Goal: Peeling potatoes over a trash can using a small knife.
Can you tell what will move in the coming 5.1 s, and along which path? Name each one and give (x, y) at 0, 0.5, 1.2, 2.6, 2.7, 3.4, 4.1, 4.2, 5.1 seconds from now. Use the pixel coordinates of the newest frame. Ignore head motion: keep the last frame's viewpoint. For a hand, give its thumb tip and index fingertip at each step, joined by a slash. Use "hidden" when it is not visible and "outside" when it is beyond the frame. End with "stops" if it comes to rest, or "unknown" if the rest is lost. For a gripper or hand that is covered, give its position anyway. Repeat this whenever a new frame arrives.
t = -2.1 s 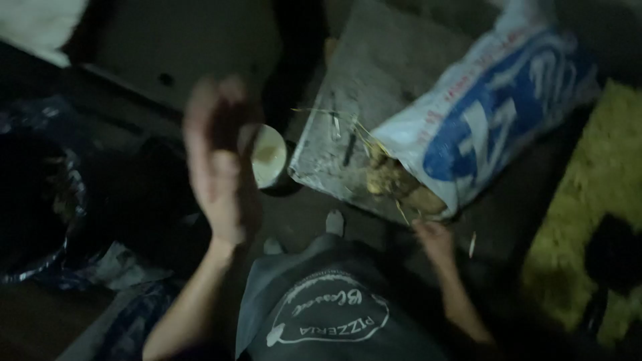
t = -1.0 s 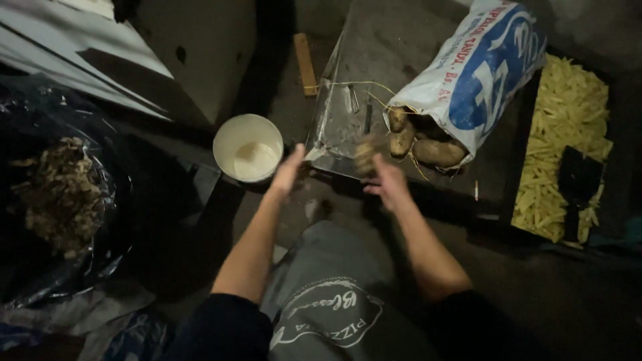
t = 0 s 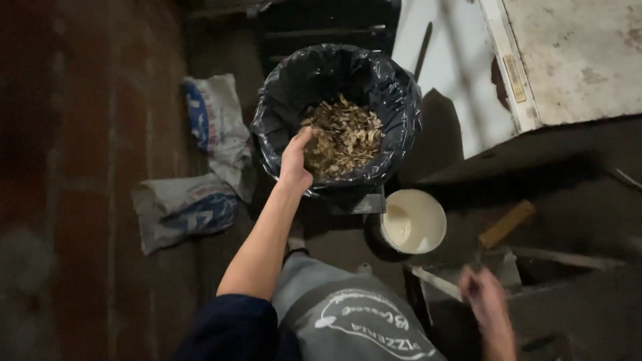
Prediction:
brown potato: (319, 150) (301, 83) (302, 106) (305, 129) (303, 126) (292, 116) (295, 121) stops
small metal peeler: (475, 271) (349, 143) (364, 126) (312, 129) (330, 117) (352, 133) (355, 121) stops
left hand: (307, 128)/(315, 126) (297, 75)/(303, 70) (289, 82)/(307, 86) (297, 106)/(313, 114) (298, 108)/(312, 115) (282, 94)/(304, 100) (282, 100)/(310, 110) stops
right hand: (472, 268)/(466, 271) (346, 150)/(343, 139) (354, 129)/(352, 122) (314, 126)/(323, 123) (323, 119)/(333, 117) (361, 115)/(340, 133) (350, 116)/(345, 122) (341, 117)/(351, 110) (354, 117)/(349, 102)

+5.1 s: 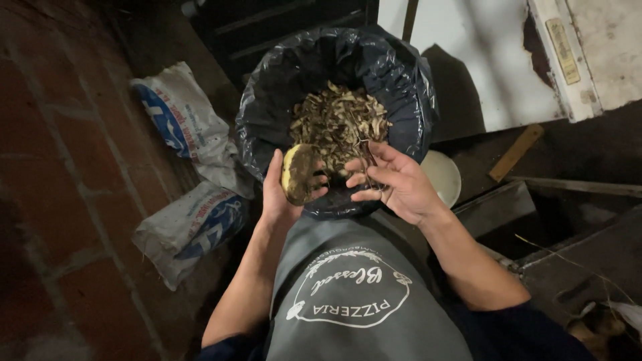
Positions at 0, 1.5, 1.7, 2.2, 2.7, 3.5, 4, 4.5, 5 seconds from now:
brown potato: (298, 173) (278, 173) (279, 171) (280, 169) (272, 173) (308, 170) (321, 177) (323, 175) (328, 177)
small metal peeler: (369, 163) hidden hidden hidden hidden (351, 62) hidden (359, 86) (360, 120)
left hand: (276, 152)/(309, 149) (267, 161)/(282, 160) (268, 159)/(284, 152) (254, 153)/(286, 141) (246, 151)/(281, 146) (279, 155)/(308, 147) (294, 162)/(319, 152) (287, 161)/(320, 150) (295, 162)/(327, 149)

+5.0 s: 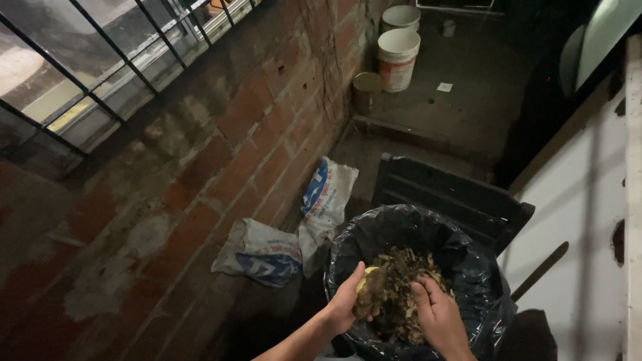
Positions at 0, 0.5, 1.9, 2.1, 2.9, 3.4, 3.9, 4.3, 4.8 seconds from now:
small metal peeler: (421, 281) (392, 296) (396, 287) (410, 284) hidden hidden hidden (424, 245) (381, 292)
left hand: (361, 261)/(386, 276) (357, 260)/(381, 276) (359, 266)/(377, 284) (359, 263)/(381, 281) (366, 269)/(381, 281) (370, 272)/(380, 281) (374, 270)/(387, 281) (363, 258)/(384, 272) (355, 257)/(378, 275)
right hand: (414, 280)/(416, 282) (390, 300)/(394, 296) (392, 292)/(401, 292) (405, 287)/(413, 293) unknown

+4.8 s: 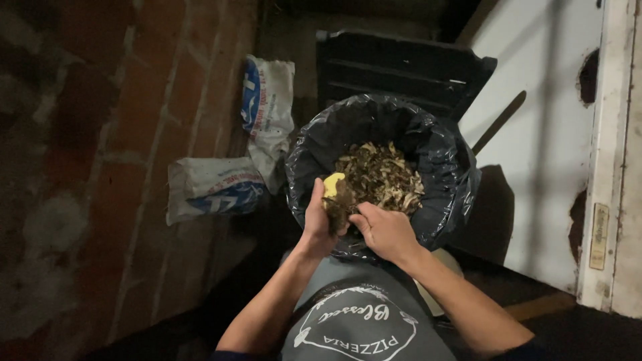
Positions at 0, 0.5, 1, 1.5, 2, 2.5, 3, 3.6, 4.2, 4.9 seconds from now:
brown potato: (337, 200) (333, 214) (328, 205) (334, 207) (337, 206) (338, 212) (334, 206) (334, 207) (330, 201) (336, 207)
small metal peeler: (354, 210) (357, 200) (346, 211) (368, 195) (367, 200) (373, 203) (385, 205) (356, 214) (353, 219) (388, 162)
left hand: (317, 180)/(347, 192) (318, 194)/(344, 204) (312, 186)/(341, 196) (320, 189)/(346, 196) (346, 213)/(331, 191) (345, 216)/(330, 192) (319, 192)/(337, 194) (318, 190)/(345, 196) (310, 186)/(338, 193) (324, 189)/(344, 200)
right hand: (352, 217)/(361, 216) (360, 203)/(371, 207) (346, 218)/(358, 218) (369, 193)/(375, 197) (372, 199)/(377, 200) (372, 204)/(382, 204) (384, 204)/(388, 207) (356, 220)/(365, 215) (353, 223)/(362, 219) (385, 164)/(390, 164)

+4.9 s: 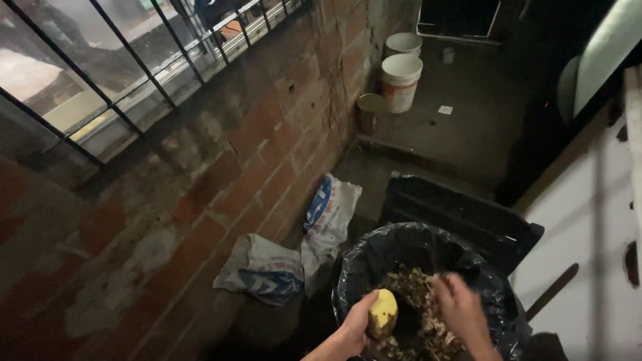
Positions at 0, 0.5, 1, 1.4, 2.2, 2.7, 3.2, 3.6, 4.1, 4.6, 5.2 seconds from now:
brown potato: (382, 312) (387, 316) (391, 318) (382, 304) (383, 295) (379, 295) (384, 300) (381, 294) (376, 307) (380, 293) (380, 300)
small metal peeler: (440, 281) (474, 134) (446, 231) (434, 274) (394, 314) (396, 314) (412, 316) (396, 305) (403, 312) (419, 333) (415, 322)
left hand: (375, 290)/(391, 308) (381, 291)/(398, 316) (384, 296)/(399, 320) (380, 286)/(387, 295) (378, 276)/(390, 287) (375, 274)/(387, 283) (380, 281)/(393, 299) (379, 276)/(392, 292) (380, 288)/(392, 306) (381, 275)/(391, 287) (380, 284)/(391, 300)
right hand: (438, 282)/(441, 284) (460, 130)/(481, 120) unknown

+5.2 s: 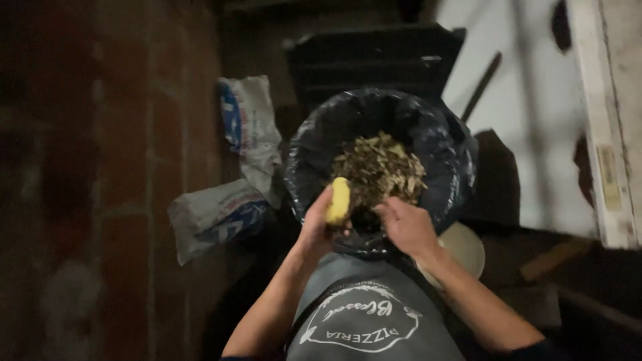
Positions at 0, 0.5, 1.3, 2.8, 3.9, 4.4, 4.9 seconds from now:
small metal peeler: (380, 206) (383, 201) (347, 204) hidden (372, 207) (361, 209) (359, 212)
right hand: (378, 207)/(381, 203) (380, 203)/(386, 204) (350, 212)/(364, 212) (537, 62)/(498, 90) (375, 210)/(381, 207) (365, 213)/(375, 211) (357, 219)/(369, 215)

